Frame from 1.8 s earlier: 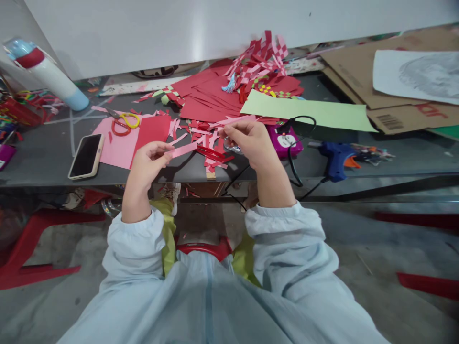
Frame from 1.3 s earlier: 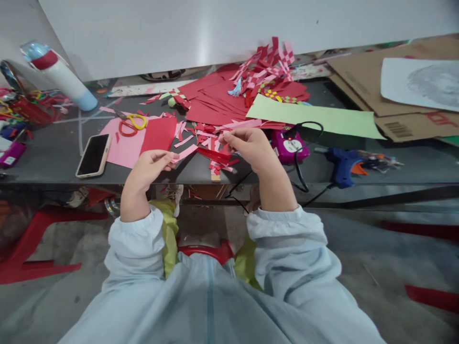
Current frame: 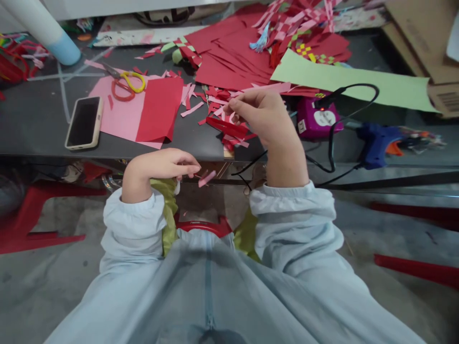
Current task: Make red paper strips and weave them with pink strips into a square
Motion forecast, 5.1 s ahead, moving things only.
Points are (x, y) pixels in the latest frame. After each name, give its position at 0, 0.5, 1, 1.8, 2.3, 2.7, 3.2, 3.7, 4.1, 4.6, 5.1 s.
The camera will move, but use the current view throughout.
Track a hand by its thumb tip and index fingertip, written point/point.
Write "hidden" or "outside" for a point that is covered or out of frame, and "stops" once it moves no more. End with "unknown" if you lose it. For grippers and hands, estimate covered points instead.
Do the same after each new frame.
red paper sheet: (159, 109) (159, 109) (159, 107) (149, 74) (196, 67) (198, 77) (189, 104) (175, 97) (180, 115) (208, 151) (201, 145)
left hand: (201, 174)/(200, 176) (192, 125)/(190, 140) (153, 136)/(155, 128) (120, 105)/(122, 100) (170, 127)/(184, 121) (166, 133)/(189, 113) (148, 107)/(155, 105) (158, 110)/(140, 94) (154, 113)/(147, 100) (160, 119)/(158, 119) (159, 121)/(153, 122)
right hand: (225, 103)/(226, 113) (260, 77)/(256, 90) (230, 93)/(231, 106) (186, 95)/(179, 111) (207, 74)/(207, 94) (209, 93)/(221, 95) (205, 104)/(210, 99) (198, 131)/(200, 113) (205, 120)/(207, 117) (223, 137)/(222, 137) (227, 139)/(231, 136)

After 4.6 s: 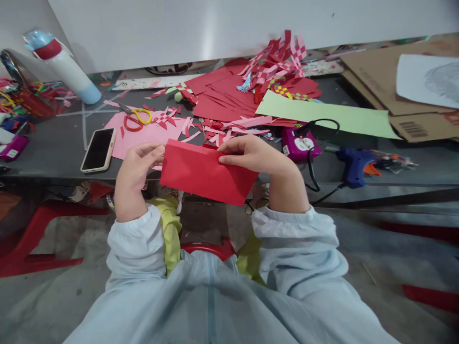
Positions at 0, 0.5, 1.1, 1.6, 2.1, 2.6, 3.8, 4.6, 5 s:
red paper sheet: (207, 173) (200, 169) (203, 162) (198, 166) (202, 187) (204, 194) (199, 188) (191, 175) (192, 175)
left hand: (166, 148)/(164, 147) (165, 149)/(160, 150) (161, 148)/(155, 147) (158, 147)/(156, 144) (177, 163)/(183, 168) (183, 165)/(195, 161) (193, 164)/(189, 158) (181, 152)/(175, 152) (178, 160)/(175, 155)
right hand: (218, 162)/(218, 162) (222, 164)/(226, 161) (234, 145)/(237, 139) (236, 152)/(234, 149) (211, 171)/(204, 174) (193, 176)/(195, 179) (192, 166)/(196, 176) (197, 167)/(195, 168) (203, 166)/(203, 166)

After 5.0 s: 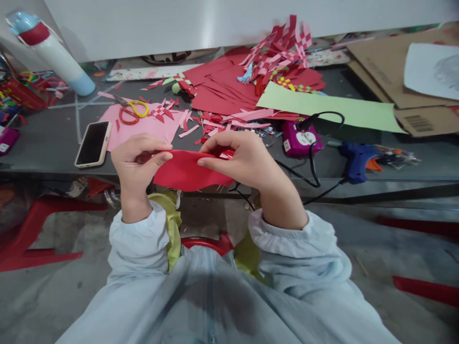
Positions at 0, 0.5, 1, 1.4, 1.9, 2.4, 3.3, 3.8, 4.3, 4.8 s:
red paper sheet: (189, 170) (191, 165) (195, 168) (195, 172) (198, 152) (190, 148) (210, 178) (211, 175) (208, 172) (207, 173)
left hand: (174, 155)/(171, 149) (189, 163)/(183, 159) (190, 163)/(185, 158) (191, 164)/(187, 152) (183, 152)/(176, 154) (197, 156)/(190, 151) (199, 150)/(190, 151) (202, 150)/(190, 153) (202, 152)/(191, 138) (198, 149)/(194, 148)
right hand: (200, 161)/(200, 161) (198, 164)/(197, 162) (200, 170)/(194, 170) (198, 165)/(201, 171) (205, 145)/(206, 152) (196, 156)/(192, 156) (201, 150)/(195, 154) stops

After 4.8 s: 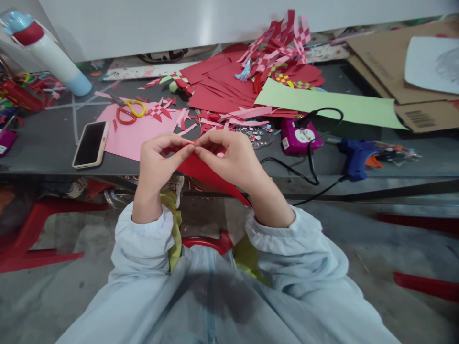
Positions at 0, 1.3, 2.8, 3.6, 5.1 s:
red paper sheet: (204, 173) (197, 170) (181, 171) (183, 164) (196, 178)
left hand: (195, 149)/(191, 148) (189, 146)/(185, 148) (158, 146)/(151, 148) (153, 143)/(145, 145) (192, 157)/(191, 158)
right hand: (197, 151)/(194, 155) (193, 154)/(192, 157) (214, 158)/(216, 163) (226, 149)/(235, 155) (194, 160)/(194, 165)

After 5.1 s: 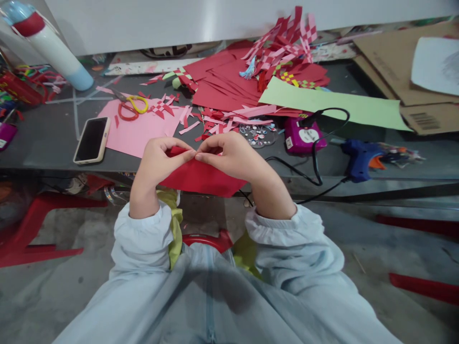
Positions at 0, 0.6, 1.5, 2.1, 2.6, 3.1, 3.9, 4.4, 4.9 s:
red paper sheet: (199, 176) (214, 177) (207, 180) (190, 176) (192, 160) (194, 155) (200, 155) (197, 172) (198, 174)
left hand: (195, 154)/(193, 155) (180, 147)/(177, 150) (188, 155)/(186, 158) (157, 148)/(148, 152) (152, 148)/(143, 145) (152, 149)/(144, 144) (166, 183)/(166, 170) (186, 156)/(186, 145) (188, 145)/(182, 147)
right hand: (197, 158)/(197, 163) (211, 161)/(211, 167) (210, 163)/(209, 169) (229, 162)/(232, 166) (236, 145)/(242, 149) (242, 126)/(246, 131) (235, 112)/(239, 124) (209, 145)/(215, 143) (201, 166)/(199, 154)

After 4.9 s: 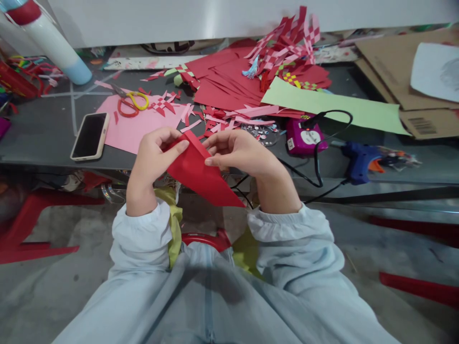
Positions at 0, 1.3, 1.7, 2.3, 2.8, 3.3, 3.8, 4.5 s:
red paper sheet: (200, 173) (179, 153) (181, 156) (197, 192) (208, 190) (214, 187) (216, 186) (216, 183)
left hand: (190, 144)/(184, 146) (153, 114)/(146, 129) (144, 123)/(135, 126) (202, 157)/(197, 157) (209, 153)/(203, 159) (207, 151)/(205, 155) (208, 149)/(204, 152) (209, 148)/(203, 150)
right hand: (204, 165)/(201, 153) (230, 159)/(220, 133) (227, 155)/(221, 128) (204, 155)/(196, 150) (204, 152)/(205, 150) (204, 148)/(208, 147) stops

